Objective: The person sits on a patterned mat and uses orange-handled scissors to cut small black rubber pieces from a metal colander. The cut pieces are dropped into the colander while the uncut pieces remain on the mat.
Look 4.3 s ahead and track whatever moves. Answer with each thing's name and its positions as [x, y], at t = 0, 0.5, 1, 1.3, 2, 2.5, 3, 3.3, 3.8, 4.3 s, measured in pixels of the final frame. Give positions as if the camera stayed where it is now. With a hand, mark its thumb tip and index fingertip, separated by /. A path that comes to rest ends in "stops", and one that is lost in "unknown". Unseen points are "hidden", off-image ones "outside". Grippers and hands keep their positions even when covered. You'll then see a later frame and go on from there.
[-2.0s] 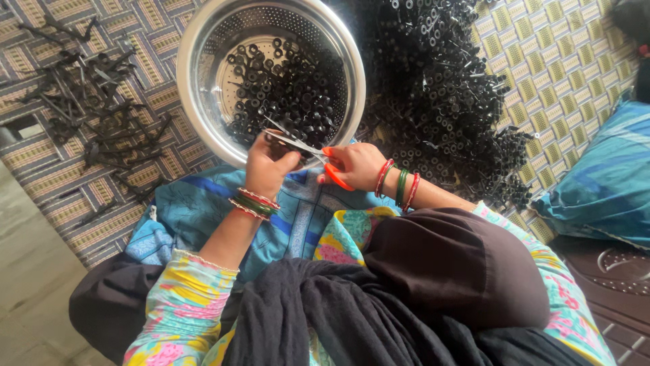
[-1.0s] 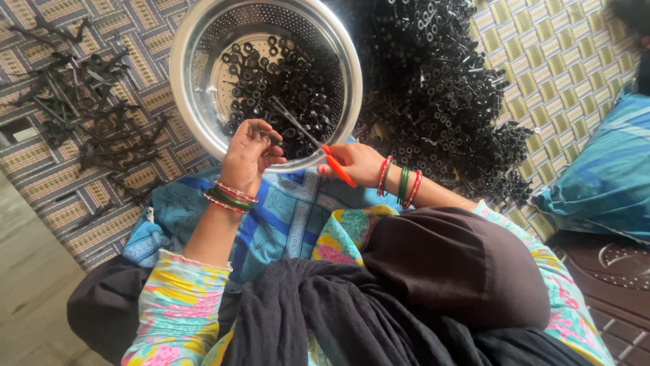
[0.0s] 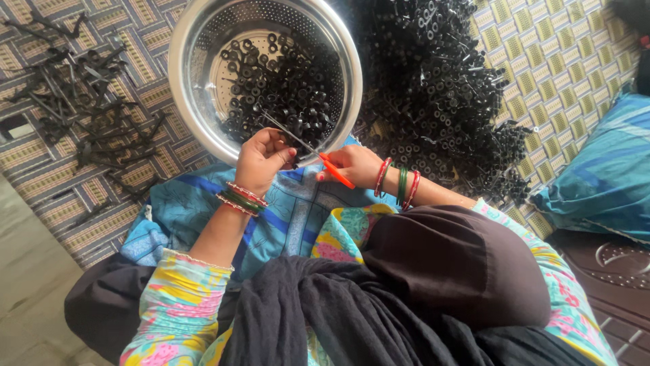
orange-handled scissors: [315, 151] [320, 140] [336, 125] [331, 123] [311, 144] [313, 147] [315, 145] [314, 142] [316, 150] [312, 149]
black rubber strip with rings: hidden hidden hidden [270, 126] [271, 132] [280, 142] [287, 144] [282, 145] [271, 132] [278, 141]
left hand: [297, 143]/[293, 131] [258, 131]/[254, 119] [276, 133]/[279, 126] [265, 115]/[259, 109] [286, 131]/[275, 119] [299, 143]/[289, 126] [303, 149]/[301, 137] [294, 143]/[297, 131] [281, 121]/[274, 113] [291, 130]/[284, 120]
right hand: [317, 179]/[330, 172] [321, 166]/[332, 175] [333, 147]/[338, 160] [329, 152]/[336, 159] [316, 172]/[325, 147] [317, 174]/[323, 148] [318, 169]/[324, 148] [319, 168]/[337, 164] [319, 176]/[324, 156] [317, 178]/[321, 157]

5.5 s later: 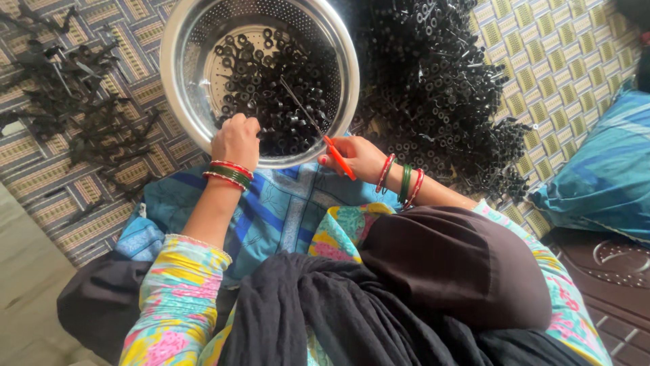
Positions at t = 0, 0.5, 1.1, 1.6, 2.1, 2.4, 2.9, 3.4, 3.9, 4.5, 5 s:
orange-handled scissors: [320, 132] [341, 110] [318, 127] [310, 148] [309, 147] [311, 148] [312, 144] [311, 152] [313, 148] [311, 146] [321, 137]
black rubber strip with rings: [259, 132] [313, 152] [272, 131] [268, 134] [275, 142] [277, 142] [261, 141] [272, 137] [281, 145] [292, 149] hidden
left hand: [260, 128]/[258, 123] [310, 161]/[309, 153] [286, 134]/[285, 126] [285, 134]/[276, 120] [293, 142]/[284, 122] [295, 143]/[288, 125] [279, 137]/[282, 129] [283, 129]/[275, 122] [291, 135]/[286, 124] [301, 154]/[295, 133] [225, 84]/[221, 76]
right hand: [320, 161]/[327, 164] [323, 136]/[320, 141] [316, 157]/[327, 158] [315, 170]/[325, 147] [315, 174]/[322, 151] [315, 174]/[326, 156] [315, 170]/[334, 167] [315, 178]/[327, 166] [316, 176]/[329, 171] [314, 172]/[326, 174] [322, 159]/[328, 171]

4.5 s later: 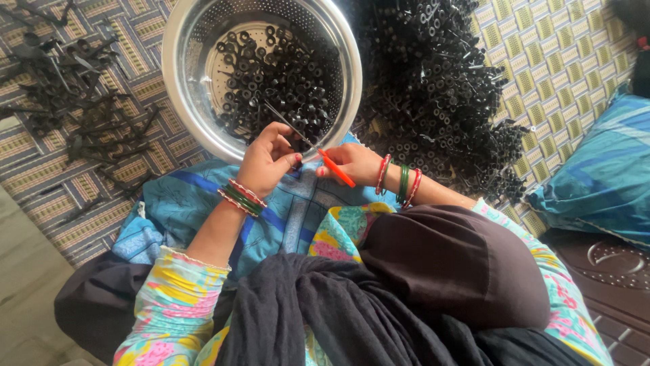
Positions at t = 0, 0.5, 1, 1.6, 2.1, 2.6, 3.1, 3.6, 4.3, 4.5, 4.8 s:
orange-handled scissors: [314, 146] [323, 137] [338, 123] [306, 108] [312, 101] [309, 115] [308, 142] [309, 149] [310, 148] [313, 144] [314, 142]
black rubber strip with rings: hidden hidden hidden [296, 152] [281, 148] [276, 139] [259, 125] [265, 135] [278, 146] [263, 143] [260, 126]
left hand: [304, 154]/[298, 133] [230, 83]/[226, 75] [265, 107]/[260, 99] [310, 154]/[302, 134] [299, 149]/[299, 144] [289, 144]/[288, 136] [274, 126]/[264, 114] [285, 134]/[277, 116] [300, 146]/[295, 134] [282, 135]/[283, 130] [271, 119]/[269, 111]
right hand: [316, 172]/[328, 174] [325, 159]/[329, 171] [337, 161]/[337, 157] [312, 143]/[314, 143] [312, 146]/[312, 132] [310, 148]/[324, 149] [315, 168]/[323, 146] [315, 176]/[328, 160] [315, 174]/[326, 161] [315, 168]/[330, 172] [315, 165]/[330, 169]

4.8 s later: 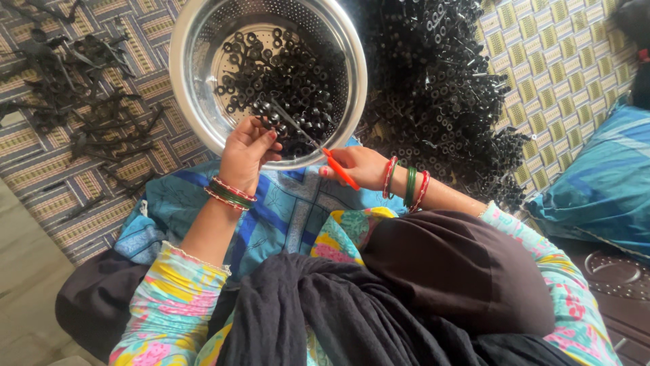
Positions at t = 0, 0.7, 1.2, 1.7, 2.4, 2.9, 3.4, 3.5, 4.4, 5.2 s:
orange-handled scissors: [319, 146] [316, 156] [316, 151] [318, 151] [355, 126] [359, 114] [310, 134] [305, 136] [312, 151] [314, 146]
black rubber strip with rings: [266, 130] [286, 152] [303, 153] [305, 161] hidden hidden hidden hidden hidden hidden
black rubber strip with rings: hidden hidden hidden hidden hidden [271, 94] [297, 148] [285, 146] [273, 143] [284, 147]
left hand: [278, 124]/[276, 115] [295, 140]/[286, 136] [303, 144]/[298, 134] [306, 155]/[300, 132] [281, 59]/[271, 31] [267, 79]/[263, 88] [303, 146]/[296, 139] [295, 141]/[293, 135] [292, 138]/[282, 122] [303, 155]/[297, 140]
right hand: [320, 170]/[334, 174] [323, 185]/[334, 174] [322, 178]/[333, 176] [322, 176]/[335, 180] [357, 153]/[364, 164] [352, 152]/[355, 149] [315, 170]/[318, 157] [309, 175]/[309, 165] [319, 176]/[324, 151] [317, 170]/[328, 159]

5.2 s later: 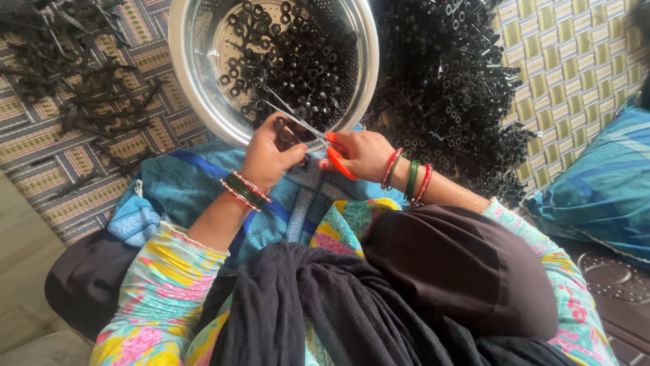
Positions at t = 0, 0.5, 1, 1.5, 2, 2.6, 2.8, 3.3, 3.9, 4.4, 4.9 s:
orange-handled scissors: [319, 135] [327, 123] [320, 144] [321, 140] [324, 137] [355, 120] [361, 118] [379, 113] [331, 142] [328, 137] [329, 134]
black rubber strip with rings: [288, 135] [279, 117] [292, 131] [304, 142] [307, 139] hidden hidden hidden hidden hidden hidden
black rubber strip with rings: hidden hidden hidden hidden hidden hidden hidden [300, 50] [294, 127] [296, 130] [302, 136]
left hand: [308, 145]/[303, 129] [281, 125]/[282, 105] [300, 129]/[293, 119] [306, 138]/[302, 124] [310, 145]/[304, 120] [276, 42]/[263, 28] [303, 15]/outside [324, 48]/[313, 40] [313, 131]/[306, 119] [313, 140]/[309, 121] [318, 148]/[316, 136]
right hand: [322, 161]/[333, 150] [327, 150]/[333, 162] [326, 173]/[327, 150] [325, 169]/[333, 160] [328, 164]/[332, 162] [354, 151]/[362, 163] [360, 148]/[363, 157] [376, 145]/[379, 150] [337, 171]/[347, 147] [334, 168]/[339, 141] [334, 166]/[345, 146]

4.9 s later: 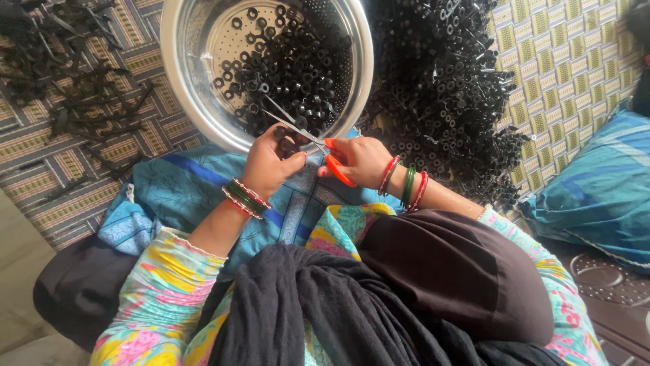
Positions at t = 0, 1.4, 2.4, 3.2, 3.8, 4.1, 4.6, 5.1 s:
orange-handled scissors: [316, 141] [318, 147] [341, 136] [358, 133] [364, 137] [367, 136] [362, 138] [359, 114]
black rubber strip with rings: [287, 143] [301, 147] hidden hidden hidden hidden hidden hidden
left hand: [304, 155]/[302, 143] [301, 144]/[297, 133] [256, 92]/[259, 80] [266, 106]/[262, 110] [288, 97]/[309, 84] [287, 118]/[321, 91] [282, 151]/[280, 127] [339, 171]/[347, 165]
right hand: [320, 174]/[332, 153] [322, 176]/[329, 166] [339, 165]/[349, 175] [356, 165]/[363, 173] [362, 168]/[370, 176] [367, 166]/[369, 174] [361, 169]/[368, 178] [343, 141]/[339, 144]

